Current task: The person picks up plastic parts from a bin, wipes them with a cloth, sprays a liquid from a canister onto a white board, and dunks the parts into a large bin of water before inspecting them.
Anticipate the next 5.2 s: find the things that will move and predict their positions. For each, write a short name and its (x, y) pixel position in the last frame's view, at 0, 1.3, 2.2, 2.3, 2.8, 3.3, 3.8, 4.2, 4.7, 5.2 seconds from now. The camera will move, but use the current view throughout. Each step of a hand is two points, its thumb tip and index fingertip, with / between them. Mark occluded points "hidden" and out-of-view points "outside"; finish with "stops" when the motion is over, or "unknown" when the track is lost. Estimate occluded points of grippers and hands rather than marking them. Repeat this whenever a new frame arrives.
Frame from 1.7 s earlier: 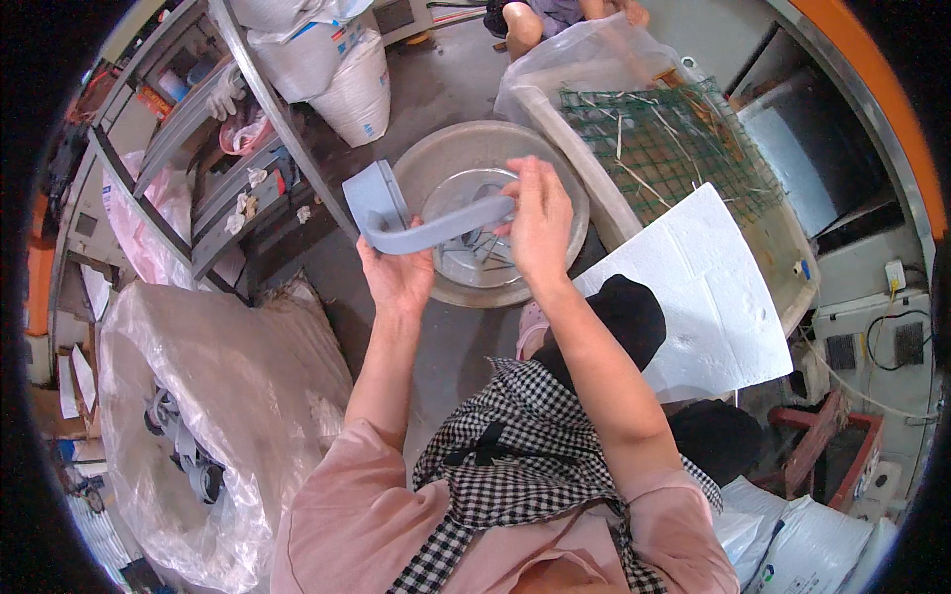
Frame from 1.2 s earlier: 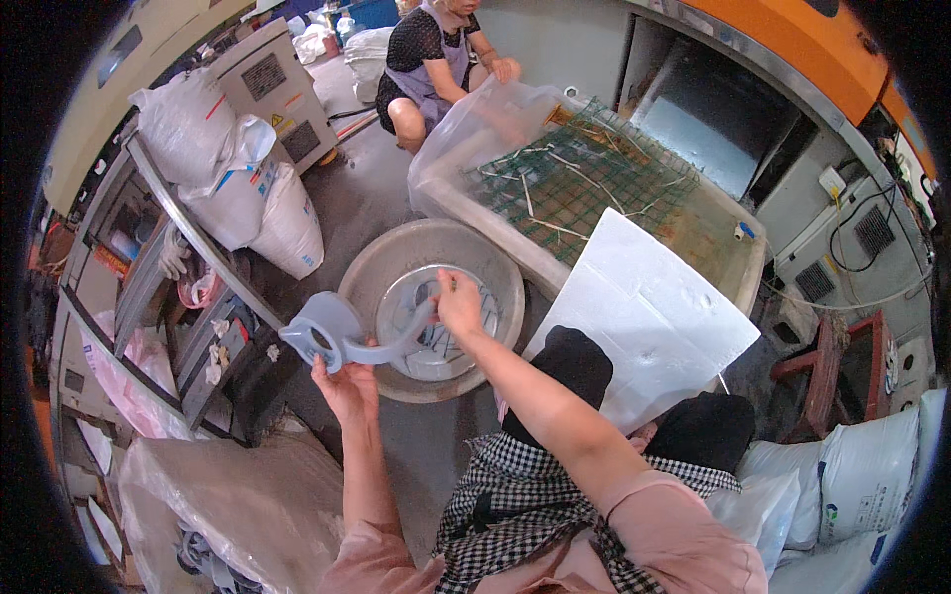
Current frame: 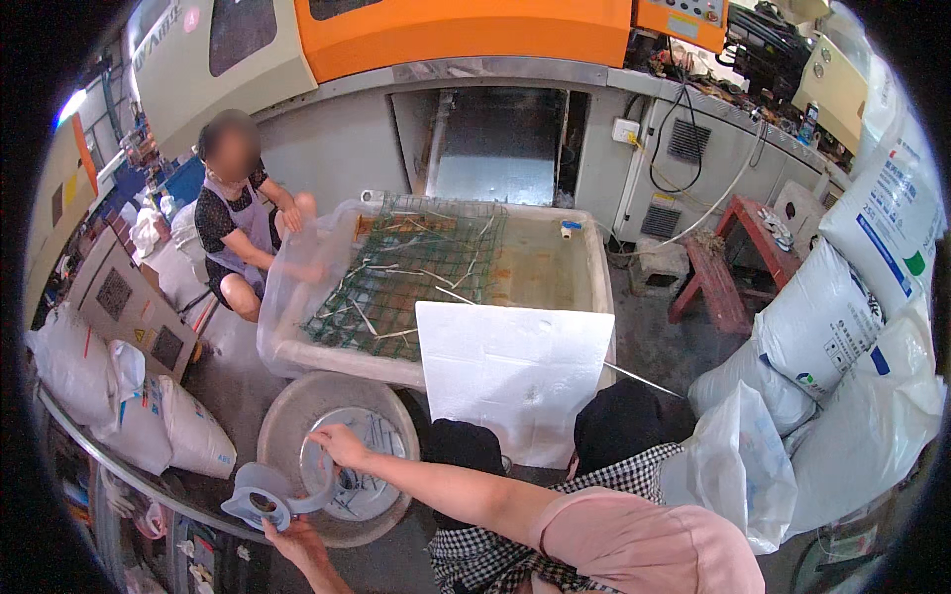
blue-grey plastic jug top with handle and sprue: hidden (466, 246) (466, 246) (466, 246) (465, 254) (473, 239) (504, 241) (509, 239) (507, 240) (500, 242)
right hand: (311, 433)/(311, 439) (451, 410)/(450, 404) (495, 262)/(495, 240) (490, 261)/(490, 238) (472, 255)/(465, 232) (504, 245)/(483, 233) (539, 255)/(516, 247) (543, 261)/(519, 245) (535, 271)/(517, 249) (525, 271)/(507, 251)

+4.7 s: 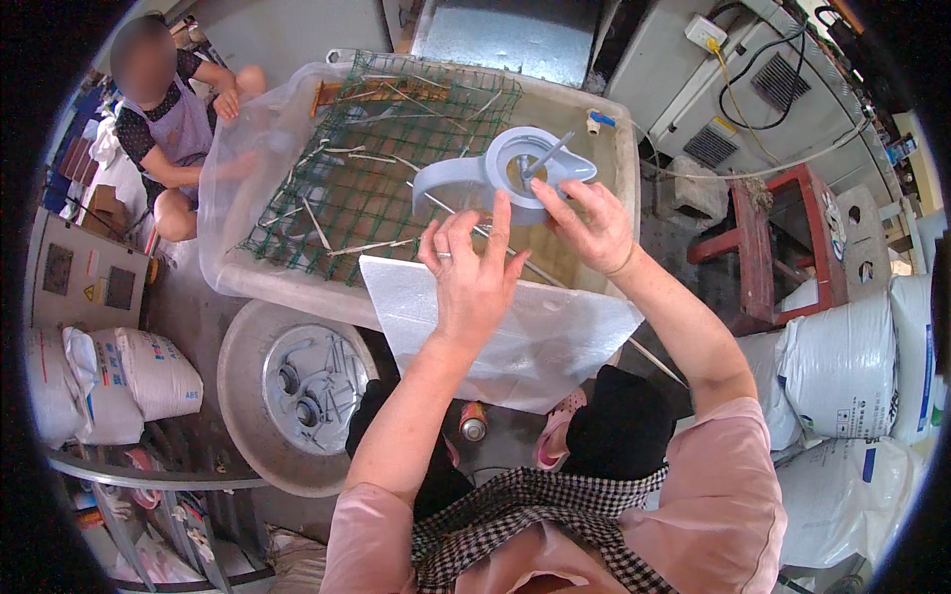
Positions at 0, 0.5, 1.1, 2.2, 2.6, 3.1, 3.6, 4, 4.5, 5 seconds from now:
blue-grey plastic jug top with handle and sprue: (523, 168) (510, 174) (507, 200) (515, 235) (503, 229) (517, 232) (494, 221) stops
left hand: (521, 256)/(506, 199) (504, 245)/(460, 198) (480, 232)/(460, 190) (464, 226)/(472, 198) (453, 223)/(464, 192) (494, 261)/(471, 192) (441, 230)/(463, 197) (452, 240)/(461, 197) (468, 267)/(464, 203) (467, 266)/(466, 204)
right hand: (559, 218)/(539, 190) (544, 221)/(521, 194) (562, 185)/(572, 161) (554, 194)/(525, 178) (553, 203)/(527, 178) (514, 230)/(525, 173) (548, 198)/(518, 169) (540, 244)/(525, 162) (555, 225)/(532, 157) (553, 231)/(538, 154)

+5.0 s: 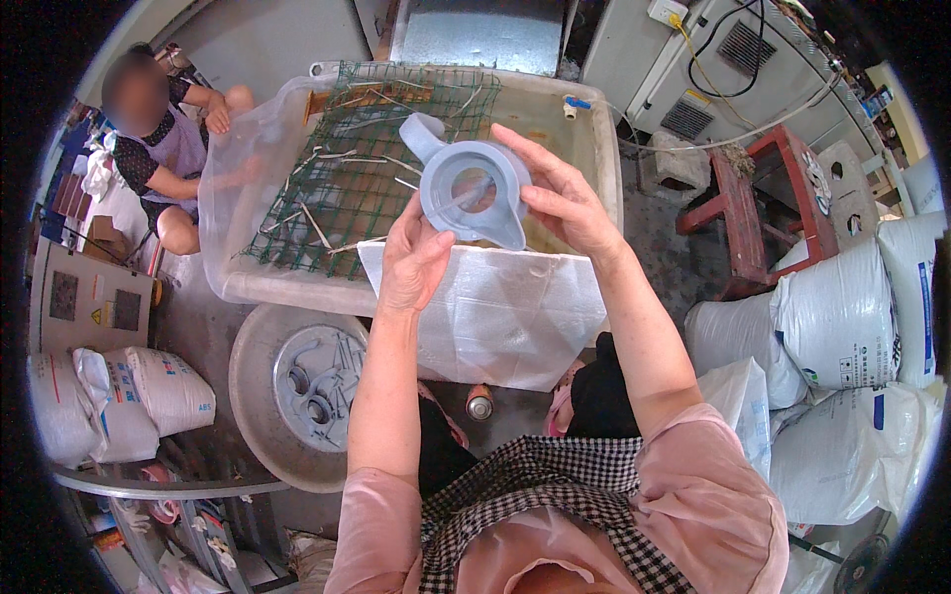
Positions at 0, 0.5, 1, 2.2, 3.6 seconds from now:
blue-grey plastic jug top with handle and sprue: (471, 190) (455, 177) (459, 177) (558, 162) (488, 238)
blue-grey plastic jug top with handle: (318, 410) (318, 410) (318, 410) hidden (389, 259)
left hand: (450, 233)/(446, 183) (452, 227)/(423, 172) (464, 230)/(417, 169) (291, 335)/(281, 333) (412, 317)/(401, 307)
right hand: (520, 192)/(503, 131) (510, 184)/(514, 171) (509, 182)/(514, 175) (578, 161)/(586, 168) (408, 299)/(413, 218)

